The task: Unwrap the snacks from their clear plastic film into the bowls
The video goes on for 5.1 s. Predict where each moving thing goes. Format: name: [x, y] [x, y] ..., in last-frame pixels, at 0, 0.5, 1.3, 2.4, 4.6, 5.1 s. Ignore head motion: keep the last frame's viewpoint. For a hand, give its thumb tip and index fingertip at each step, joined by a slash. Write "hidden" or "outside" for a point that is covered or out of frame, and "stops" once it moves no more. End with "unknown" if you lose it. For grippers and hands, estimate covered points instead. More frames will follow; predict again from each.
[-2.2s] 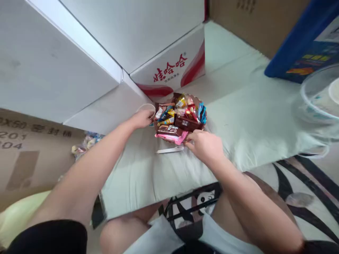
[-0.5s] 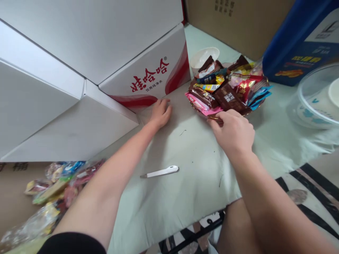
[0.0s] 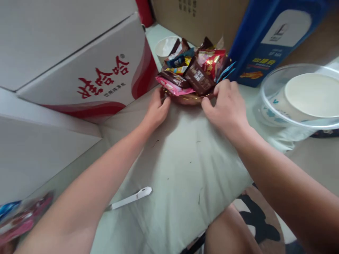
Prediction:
brown dish heaped with snacks: [194, 76] [183, 57] [169, 63] [168, 48] hidden [125, 62]
long pink snack packet: [175, 87] [165, 64] [164, 43] [159, 53] hidden hidden
clear plastic bowl: [299, 102] [299, 102] [299, 102] [299, 102] [299, 102] [242, 121]
left hand: [169, 96]/[169, 89] [172, 93]/[171, 89] [173, 95]/[172, 91] [176, 96]/[174, 90] outside outside
right hand: [204, 99]/[207, 90] [188, 74]/[195, 65] [169, 43]/[169, 30] [179, 70]/[189, 51] [147, 185]/[139, 177] unknown

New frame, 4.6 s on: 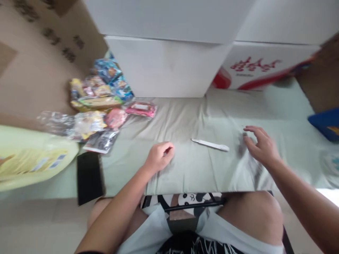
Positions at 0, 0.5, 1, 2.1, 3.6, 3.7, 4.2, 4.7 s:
clear plastic bowl: [331, 166] [302, 146] [281, 133] [223, 104] stops
white paper bowl with teal leaves: hidden hidden [275, 136] [221, 103] [189, 112] stops
pink wafer packet: [141, 109] [141, 109] [141, 109] [141, 109] [191, 126] [187, 150] [184, 147] [181, 143]
brown cake packet: hidden hidden hidden hidden [172, 135] [173, 153] hidden hidden
clear plastic film: [141, 109] [141, 109] [141, 109] [141, 109] [195, 117] [189, 143] [183, 144] [181, 146]
left hand: [174, 149]/[173, 155] [177, 148]/[176, 154] [178, 150]/[177, 153] [188, 146]/[190, 126] [158, 141]/[163, 146] [157, 139]/[170, 137] [182, 145]/[177, 132] [181, 146]/[183, 147]

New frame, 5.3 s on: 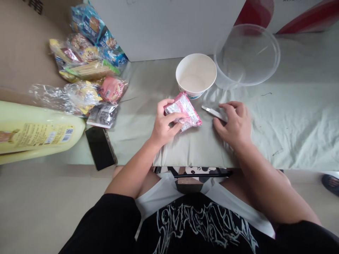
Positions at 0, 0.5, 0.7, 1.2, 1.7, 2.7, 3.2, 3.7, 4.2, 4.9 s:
white utility knife: [216, 114] [197, 129] [198, 126] [194, 124] [197, 123] [220, 119] [230, 112] [256, 116] stops
pink wafer packet: [183, 113] [183, 109] [182, 109] [183, 109] [186, 107] [169, 102] [189, 119] [191, 120] [200, 116] [200, 119]
brown cake packet: hidden hidden hidden hidden hidden hidden hidden [189, 132] [200, 129] hidden
clear plastic film: [183, 113] [183, 111] [182, 111] [183, 112] [186, 108] [169, 102] [189, 119] [192, 122] [200, 118] [197, 120]
left hand: [183, 121]/[183, 118] [185, 118]/[184, 115] [187, 118]/[173, 101] [186, 117]/[175, 104] [187, 119]/[177, 106] [165, 106]/[154, 104] [185, 123]/[178, 110] [164, 112]/[164, 108] [177, 117]/[175, 112] [168, 108]/[166, 108]
right hand: [216, 117]/[218, 109] [199, 134]/[193, 130] [198, 132]/[192, 128] [195, 130]/[188, 125] [197, 128]/[196, 126] [216, 122]/[215, 118] [226, 118]/[225, 111] [227, 127]/[219, 130] [222, 120]/[223, 109] [224, 123]/[222, 117]

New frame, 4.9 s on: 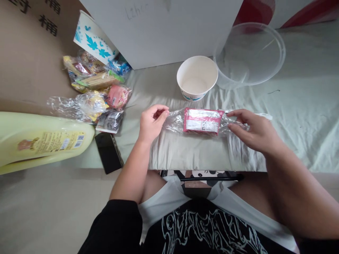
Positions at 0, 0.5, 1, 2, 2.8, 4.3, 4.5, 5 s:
pink wafer packet: [203, 121] [203, 115] [190, 115] [192, 110] [195, 116] [190, 120] stops
brown cake packet: hidden hidden hidden hidden [195, 130] [196, 141] stops
clear plastic film: [200, 121] [202, 115] [192, 115] [197, 111] [200, 118] [188, 126] stops
left hand: [170, 111]/[169, 111] [156, 103]/[155, 103] [156, 101]/[155, 102] [156, 104]/[159, 110] [159, 104]/[160, 108] [163, 107]/[165, 109] [165, 108]/[158, 101] [148, 103]/[151, 105]
right hand: [229, 124]/[227, 118] [248, 116]/[239, 114] [238, 113]/[241, 104] [247, 113]/[248, 116] [249, 105]/[250, 109] [214, 141]/[210, 138] [214, 139]/[207, 133] [212, 141]/[207, 132]

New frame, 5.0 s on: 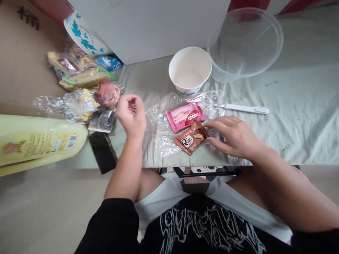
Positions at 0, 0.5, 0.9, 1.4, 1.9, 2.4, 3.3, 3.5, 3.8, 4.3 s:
pink wafer packet: [185, 116] [188, 116] [187, 114] [198, 116] [237, 94] [252, 46] stops
brown cake packet: [191, 138] [193, 140] [203, 129] [207, 125] [276, 90] [230, 55] stops
clear plastic film: [181, 124] [181, 124] [181, 124] [181, 124] [181, 124] [181, 124] [191, 130] [202, 129] [222, 108] [188, 119]
left hand: [139, 100]/[142, 102] [185, 129]/[184, 108] [185, 128]/[183, 108] [191, 135]/[191, 113] [188, 136]/[189, 121] [187, 135]/[189, 123] [185, 143]/[188, 135] [149, 133]/[172, 128] [181, 151]/[187, 126] [171, 137]/[175, 119]
right hand: [207, 138]/[202, 128] [197, 141]/[198, 130] [203, 131]/[208, 126] [207, 130]/[207, 122] [280, 97]/[281, 86] [268, 12]/outside [208, 130]/[210, 131] [221, 120]/[224, 120] [237, 110]/[240, 110] [209, 136]/[203, 135]

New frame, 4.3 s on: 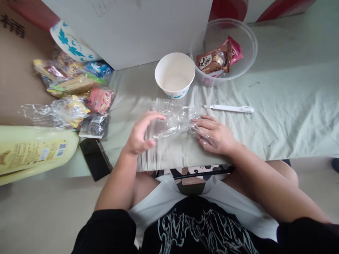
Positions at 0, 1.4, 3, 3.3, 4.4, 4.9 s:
clear plastic film: [179, 121] [181, 123] [191, 125] [190, 123] [183, 129] [186, 121]
left hand: [162, 141]/[165, 123] [162, 131]/[166, 126] [154, 145]/[152, 154] [153, 145]/[153, 155] [154, 142]/[151, 148] [166, 140]/[169, 141]
right hand: [200, 137]/[194, 136] [209, 126]/[202, 110] [238, 110]/[235, 111] unknown

